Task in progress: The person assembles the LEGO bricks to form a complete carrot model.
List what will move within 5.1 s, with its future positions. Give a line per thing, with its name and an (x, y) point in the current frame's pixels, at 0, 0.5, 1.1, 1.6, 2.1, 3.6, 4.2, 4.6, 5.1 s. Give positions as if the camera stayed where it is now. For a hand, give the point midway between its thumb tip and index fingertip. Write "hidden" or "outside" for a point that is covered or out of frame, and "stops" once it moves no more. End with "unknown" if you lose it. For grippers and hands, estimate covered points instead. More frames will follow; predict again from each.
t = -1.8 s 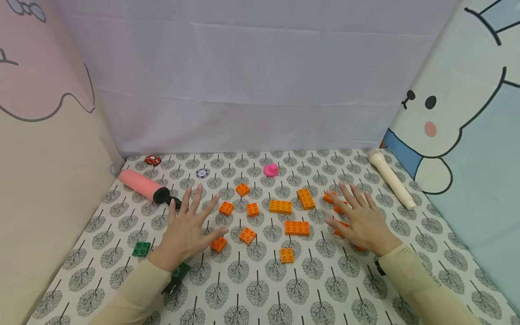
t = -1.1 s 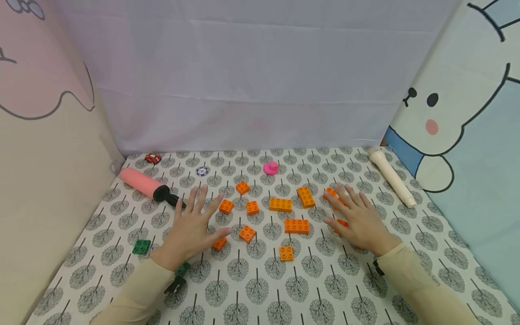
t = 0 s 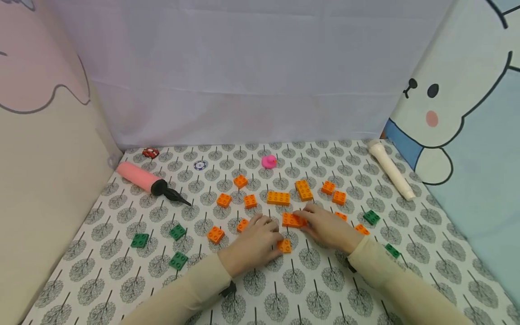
long orange brick: (294, 220) (296, 225) (281, 236) stops
long yellow-orange brick: (303, 190) (303, 190) (303, 190) (303, 190) (303, 190) (300, 221) (294, 234) stops
left hand: (282, 247) (277, 242) (276, 238) (278, 242) stops
right hand: (295, 222) (298, 227) (283, 238) (283, 239) (287, 221) (299, 222) (295, 238) stops

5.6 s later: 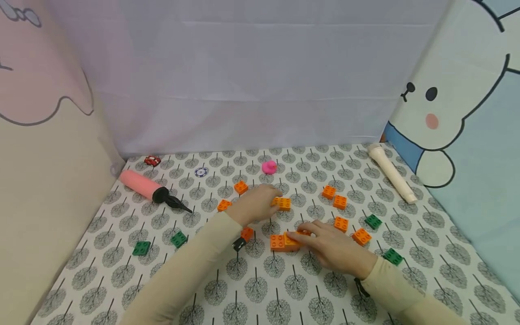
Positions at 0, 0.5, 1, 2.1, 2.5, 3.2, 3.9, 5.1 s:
long yellow-orange brick: (280, 204) (280, 204) (267, 223) (271, 239) stops
orange square brick: (362, 237) (362, 237) (362, 237) (362, 237) (362, 237) (361, 236) (356, 227) (303, 235)
left hand: (279, 204) (278, 206) (269, 223) (272, 239) stops
right hand: (294, 240) (295, 241) (295, 241) (294, 240) (293, 240) (354, 232) (352, 226) (299, 233)

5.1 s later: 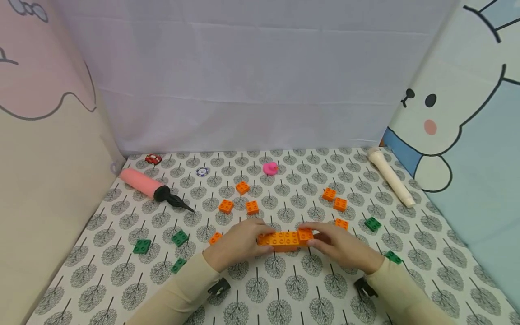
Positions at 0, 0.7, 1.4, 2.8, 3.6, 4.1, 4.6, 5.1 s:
orange square brick: (341, 225) (341, 225) (341, 226) (291, 235) stops
left hand: (274, 240) (274, 240) (274, 240) (273, 241) (274, 241) (273, 241) (253, 233) (247, 235)
right hand: (301, 234) (308, 228) (334, 226) (288, 235) (288, 237) (295, 237) (302, 235) (302, 235)

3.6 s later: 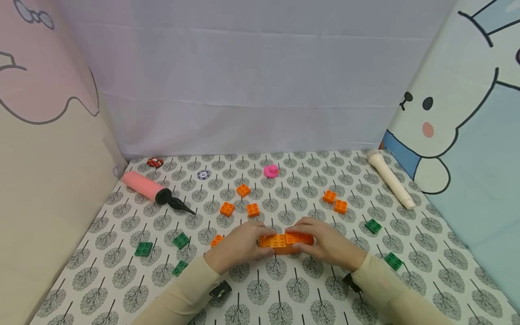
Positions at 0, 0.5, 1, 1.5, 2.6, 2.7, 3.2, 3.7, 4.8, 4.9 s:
orange square brick: hidden hidden (248, 234) (247, 236) (279, 237) stops
left hand: (275, 242) (274, 242) (254, 235) (248, 236) (279, 237) (280, 238) (280, 239) (278, 239) (221, 246) (223, 245)
right hand: (288, 238) (295, 238) (302, 236) stops

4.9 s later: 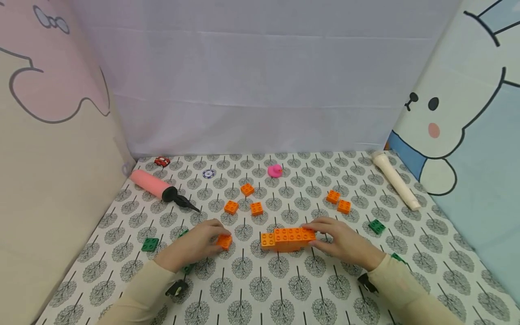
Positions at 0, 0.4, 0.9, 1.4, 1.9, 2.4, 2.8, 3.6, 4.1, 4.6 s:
orange square brick: (224, 241) (249, 231) (266, 236) stops
orange square brick: (344, 207) (344, 207) (344, 207) (344, 207) (344, 207) (344, 207) (343, 207) (338, 205) (307, 227) (304, 230)
left hand: (227, 243) (251, 233) (268, 237) stops
right hand: (304, 234) (304, 234) (304, 234) (305, 234) (304, 234) (313, 221) (342, 201) (334, 205) (303, 228) (299, 231)

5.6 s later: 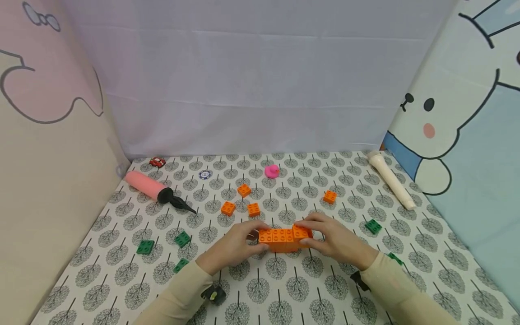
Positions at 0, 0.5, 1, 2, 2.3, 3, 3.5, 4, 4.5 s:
orange square brick: (330, 197) (330, 197) (329, 196) (307, 209) (289, 225) (287, 233) stops
left hand: (269, 238) (269, 239) (270, 239) (270, 239) (270, 239) (269, 238) (270, 239) (258, 214) (255, 210)
right hand: (297, 234) (313, 199) (327, 194) (304, 209) (286, 226) (284, 232) (283, 232) (284, 233) (292, 233)

